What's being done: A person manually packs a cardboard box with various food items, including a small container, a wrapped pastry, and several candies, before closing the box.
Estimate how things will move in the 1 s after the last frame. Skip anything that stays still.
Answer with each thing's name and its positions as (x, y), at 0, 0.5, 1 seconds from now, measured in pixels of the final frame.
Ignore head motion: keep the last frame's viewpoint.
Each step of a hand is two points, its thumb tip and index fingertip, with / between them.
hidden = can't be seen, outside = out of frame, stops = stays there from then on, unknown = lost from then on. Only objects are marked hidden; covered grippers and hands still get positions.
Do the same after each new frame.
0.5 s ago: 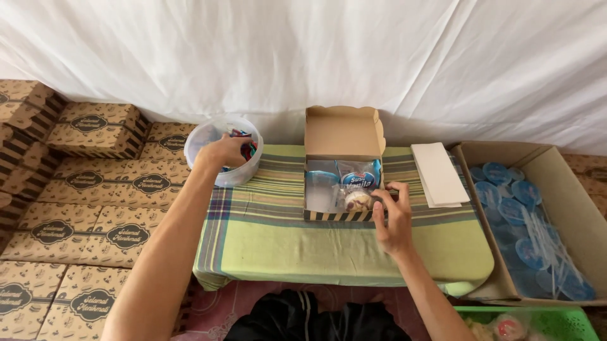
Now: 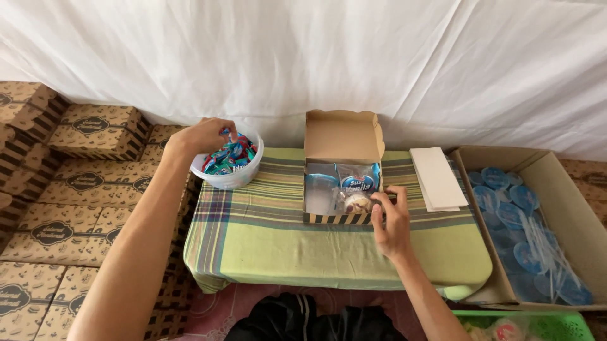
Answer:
small blue and red wrapped candy: (227, 134) (226, 132) (307, 176)
left hand: (227, 138)/(236, 141) (235, 144)/(238, 130) (301, 188)/(304, 171)

